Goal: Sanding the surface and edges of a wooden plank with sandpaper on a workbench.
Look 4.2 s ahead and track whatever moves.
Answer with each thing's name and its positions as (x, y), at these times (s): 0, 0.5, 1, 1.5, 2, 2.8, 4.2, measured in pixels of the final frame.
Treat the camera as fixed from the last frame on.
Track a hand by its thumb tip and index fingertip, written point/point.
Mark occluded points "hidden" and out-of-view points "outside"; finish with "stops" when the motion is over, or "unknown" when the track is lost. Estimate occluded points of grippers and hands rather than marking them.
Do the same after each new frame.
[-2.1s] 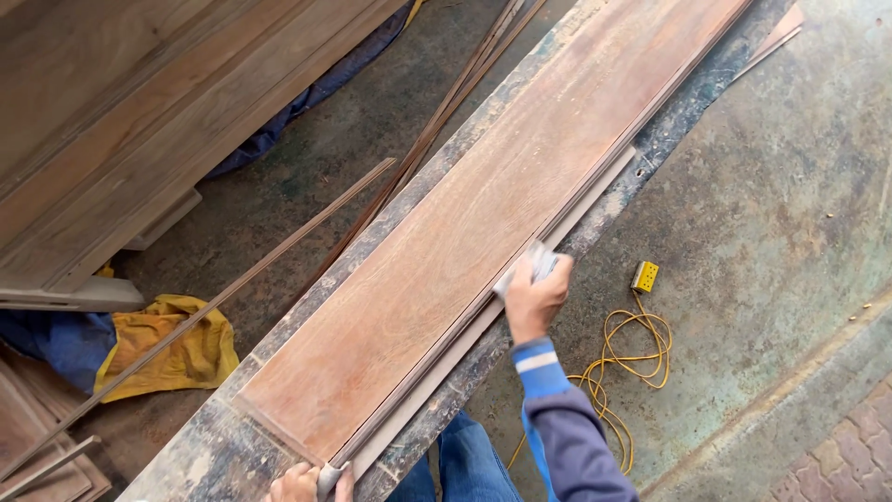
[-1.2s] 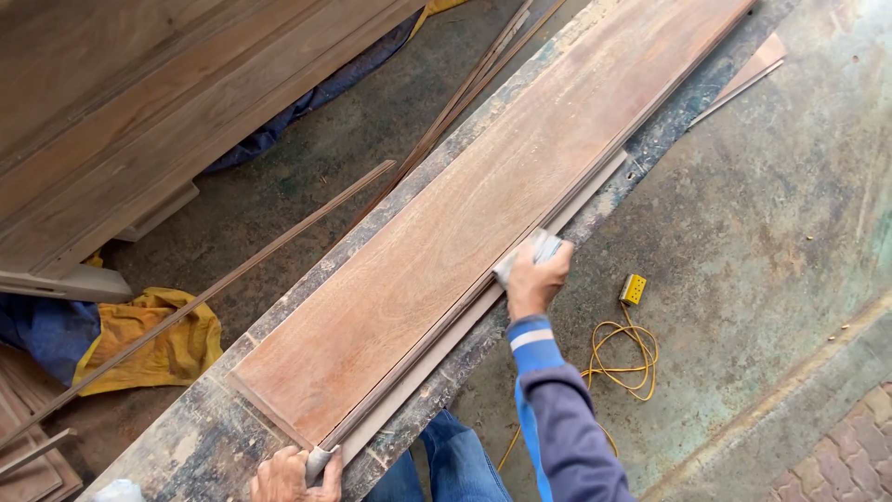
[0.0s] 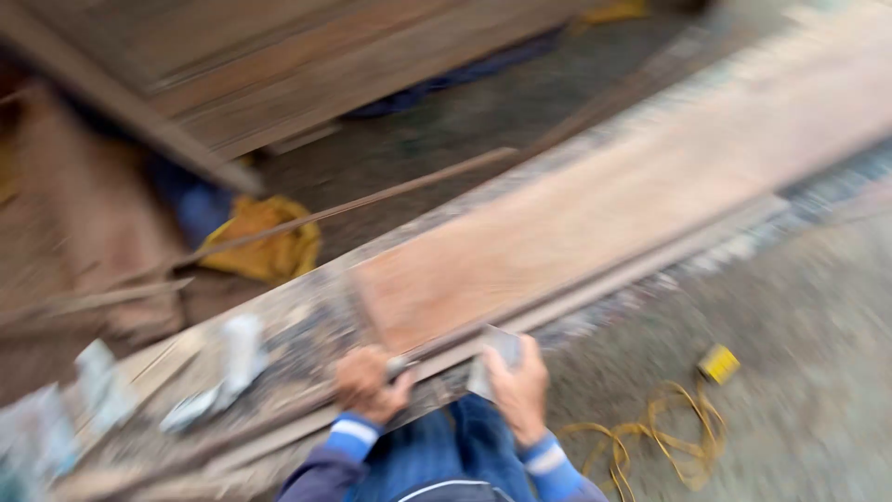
grey sandpaper sheet: (495, 360) (502, 335) (444, 376) (454, 380) (499, 367) (526, 341) (585, 320)
small rolled sandpaper piece: (397, 368) (421, 351) (431, 362) (405, 380) stops
left hand: (412, 374)/(389, 365) (429, 360)/(411, 345) (438, 371)/(420, 359) (419, 385)/(395, 379) (419, 384)/(396, 375) (426, 384)/(400, 368) (422, 382)/(396, 364)
right hand: (489, 349)/(503, 341) (492, 331)/(520, 298) (437, 380)/(443, 342) (478, 402)/(461, 383) (536, 402)/(558, 374) (535, 339)/(545, 329) (577, 304)/(582, 305)

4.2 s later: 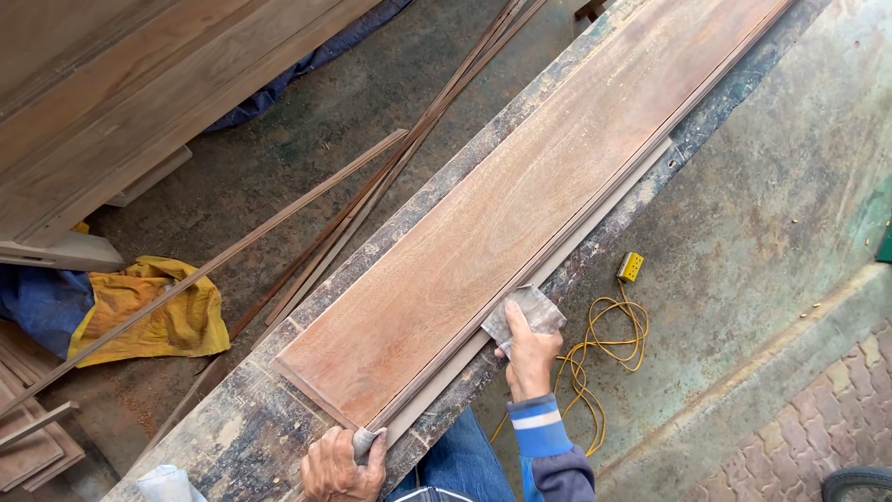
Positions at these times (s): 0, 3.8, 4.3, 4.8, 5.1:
grey sandpaper sheet: (523, 317) (579, 229) (571, 242) (538, 279) (539, 291)
right hand: (512, 304)/(516, 301) (571, 220)/(589, 222) (561, 232)/(579, 232) (521, 276)/(541, 271) (528, 281)/(541, 275)

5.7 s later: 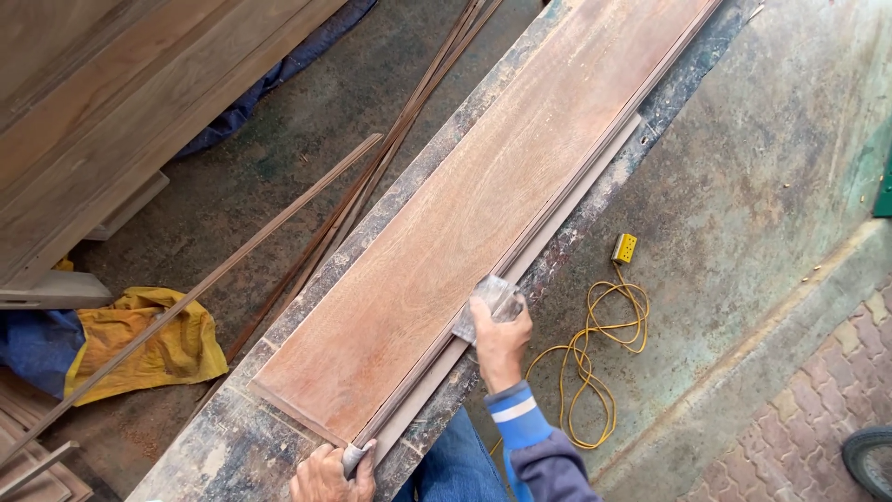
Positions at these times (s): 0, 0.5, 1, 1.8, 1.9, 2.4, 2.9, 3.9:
grey sandpaper sheet: (488, 307) (496, 310) (469, 333) (478, 320) (462, 335) (487, 320) (491, 307) (477, 323)
right hand: (479, 295)/(497, 287) (480, 307)/(503, 296) (460, 320)/(482, 309) (460, 317)/(479, 311) (455, 323)/(474, 317) (469, 317)/(487, 304) (484, 298)/(504, 291) (473, 309)/(497, 300)

